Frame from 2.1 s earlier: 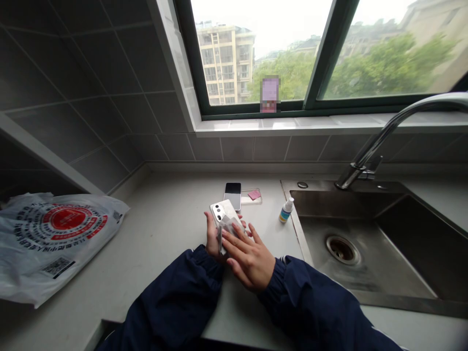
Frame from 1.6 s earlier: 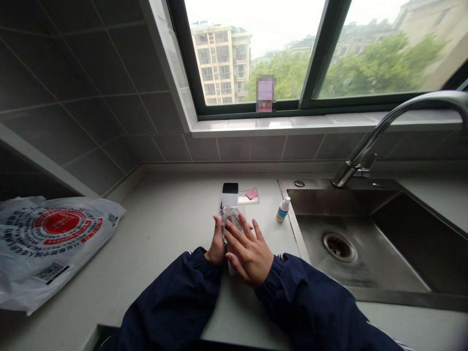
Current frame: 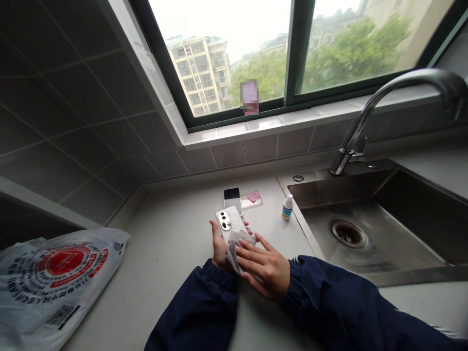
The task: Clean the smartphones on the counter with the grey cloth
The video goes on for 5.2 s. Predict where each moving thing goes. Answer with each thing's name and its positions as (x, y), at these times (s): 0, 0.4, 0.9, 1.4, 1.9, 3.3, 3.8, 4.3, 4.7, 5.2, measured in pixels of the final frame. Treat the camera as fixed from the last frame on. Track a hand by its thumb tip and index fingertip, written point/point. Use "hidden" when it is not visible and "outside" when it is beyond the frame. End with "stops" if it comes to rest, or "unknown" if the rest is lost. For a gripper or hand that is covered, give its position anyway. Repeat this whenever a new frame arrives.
white smartphone with oval camera: (235, 237) (239, 241) (246, 249) (236, 239) (234, 237) (244, 249) (241, 242) (247, 244) (243, 242) (241, 242)
grey cloth: (238, 246) (241, 233) (247, 222) (244, 240) (243, 242) (248, 223) (245, 247) (248, 225) (244, 247) (242, 244)
left hand: (214, 220)/(245, 223) (220, 220)/(250, 220) (228, 221)/(254, 216) (219, 218)/(247, 217) (216, 218)/(247, 221) (228, 219)/(252, 215) (227, 219)/(255, 219) (230, 219)/(255, 216) (229, 218)/(257, 220) (229, 218)/(256, 220)
right hand: (245, 271)/(234, 257) (248, 262)/(239, 238) (251, 247)/(246, 222) (251, 255)/(242, 250) (252, 257)/(242, 247) (252, 246)/(247, 222) (252, 261)/(244, 255) (254, 247)/(246, 229) (251, 264)/(245, 257) (251, 258)/(241, 248)

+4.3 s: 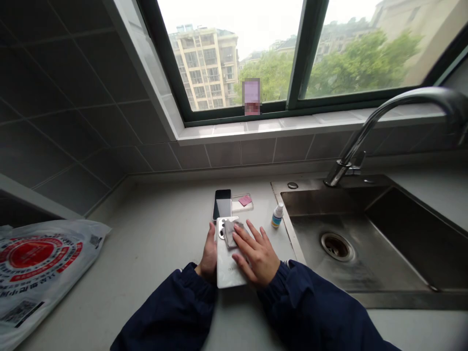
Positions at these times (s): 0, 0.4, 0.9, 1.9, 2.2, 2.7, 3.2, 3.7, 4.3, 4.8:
white smartphone with oval camera: (230, 252) (226, 249) (225, 249) (225, 246) (225, 246) (223, 245) (222, 230) (235, 213) (241, 207) (241, 207)
grey cloth: (233, 232) (226, 255) (225, 252) (225, 259) (224, 258) (229, 270) (247, 258) (250, 245) (247, 230) (248, 236)
left hand: (216, 223)/(242, 222) (215, 222)/(243, 227) (215, 222)/(243, 227) (214, 223)/(236, 230) (213, 222)/(236, 229) (207, 223)/(232, 227) (211, 223)/(229, 222) (220, 228)/(223, 211) (223, 227)/(226, 227) (208, 220)/(209, 219)
right hand: (237, 255)/(231, 236) (231, 275)/(226, 267) (232, 268)/(223, 256) (235, 263)/(227, 262) (235, 263)/(227, 263) (224, 292)/(218, 260) (238, 256)/(233, 243) (249, 228)/(248, 231) (246, 216)/(251, 222) (245, 227)/(254, 212)

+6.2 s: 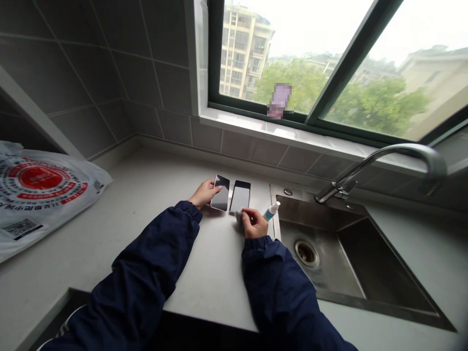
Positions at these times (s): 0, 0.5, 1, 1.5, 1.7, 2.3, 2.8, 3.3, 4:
black-screen smartphone: (220, 193) (219, 211) (222, 216) (222, 217) (223, 217) (220, 209) (220, 209) (221, 211) (220, 213)
grey cloth: (241, 218) (245, 204) (244, 206) (243, 209) (242, 209) (239, 206) (238, 210) (238, 214) (237, 215)
left hand: (225, 187)/(221, 186) (218, 203)/(230, 204) (221, 200)/(238, 205) (218, 200)/(236, 205) (218, 199)/(238, 207) (211, 193)/(231, 198) (211, 192)/(232, 197) (211, 193)/(234, 199) (213, 194)/(237, 203)
right hand: (244, 212)/(243, 210) (248, 211)/(255, 197) (247, 211)/(250, 201) (243, 213)/(248, 214) (240, 214)/(247, 218) (246, 213)/(250, 215) (248, 211)/(244, 207) (241, 212)/(238, 208) (239, 215)/(244, 219)

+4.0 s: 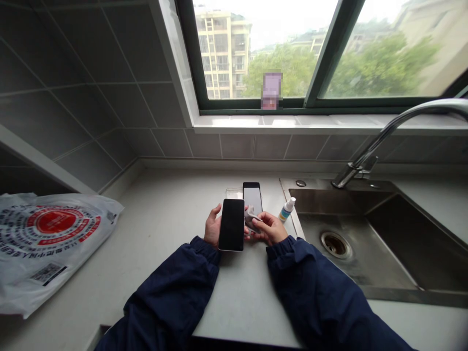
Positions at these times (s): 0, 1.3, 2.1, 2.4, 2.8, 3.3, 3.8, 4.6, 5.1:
black-screen smartphone: (232, 224) (236, 228) (239, 238) (239, 236) (240, 236) (242, 235) (244, 242) stops
grey cloth: (252, 220) (244, 216) (245, 222) (245, 224) (241, 235) (242, 232) (245, 225) (249, 224) (247, 228)
left hand: (222, 204)/(248, 208) (222, 204)/(250, 210) (228, 208)/(252, 210) (228, 208)/(253, 212) (225, 207)/(256, 218) (230, 208)/(259, 218) (234, 212)/(257, 212) (234, 210)/(258, 216) (232, 209)/(258, 216)
right hand: (253, 220)/(259, 223) (232, 252)/(227, 239) (242, 247)/(237, 221) (244, 250)/(237, 227) (238, 278)/(228, 247) (243, 258)/(234, 236) (243, 249)/(242, 219) (247, 245)/(242, 222) (242, 253)/(238, 228)

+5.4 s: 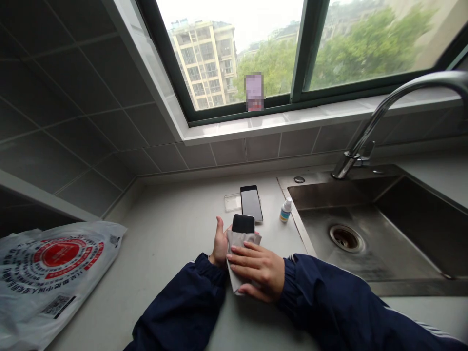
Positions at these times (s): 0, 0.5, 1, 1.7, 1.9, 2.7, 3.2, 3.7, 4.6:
black-screen smartphone: (242, 244) (241, 249) (242, 254) (242, 243) (242, 242) (242, 242) (245, 245) (244, 251) (243, 250)
grey cloth: (242, 255) (243, 241) (245, 234) (242, 258) (241, 259) (239, 263) (242, 250) (244, 235) (244, 232)
left hand: (221, 216)/(252, 225) (226, 217)/(254, 219) (231, 219)/(254, 217) (218, 216)/(250, 223) (218, 217)/(249, 222) (217, 217)/(248, 219) (220, 217)/(251, 219) (226, 219)/(255, 220) (227, 218)/(251, 215)
right hand: (241, 291)/(230, 268) (245, 261)/(236, 239) (248, 250)/(244, 224) (241, 293)/(228, 268) (242, 296)/(229, 274) (242, 293)/(229, 275) (245, 268)/(233, 251) (247, 254)/(239, 231) (249, 247)/(243, 224)

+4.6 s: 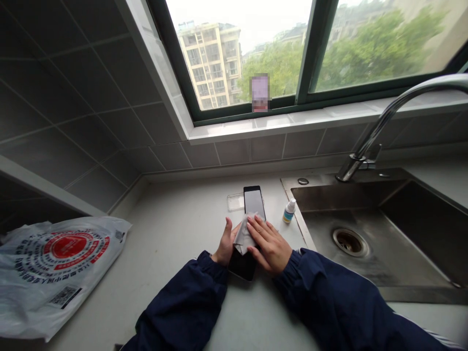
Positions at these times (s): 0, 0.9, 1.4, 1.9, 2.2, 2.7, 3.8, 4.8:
black-screen smartphone: (245, 250) (239, 240) (239, 239) (239, 239) (243, 243) (247, 250) (244, 252) (246, 254)
grey cloth: (247, 232) (247, 247) (241, 256) (245, 248) (248, 237) stops
right hand: (251, 247)/(246, 224) (250, 263)/(240, 247) (246, 287)/(234, 265) (249, 263)/(238, 249) (253, 250)/(243, 233) (253, 244)/(248, 221) (250, 252)/(243, 230) (251, 252)/(243, 231)

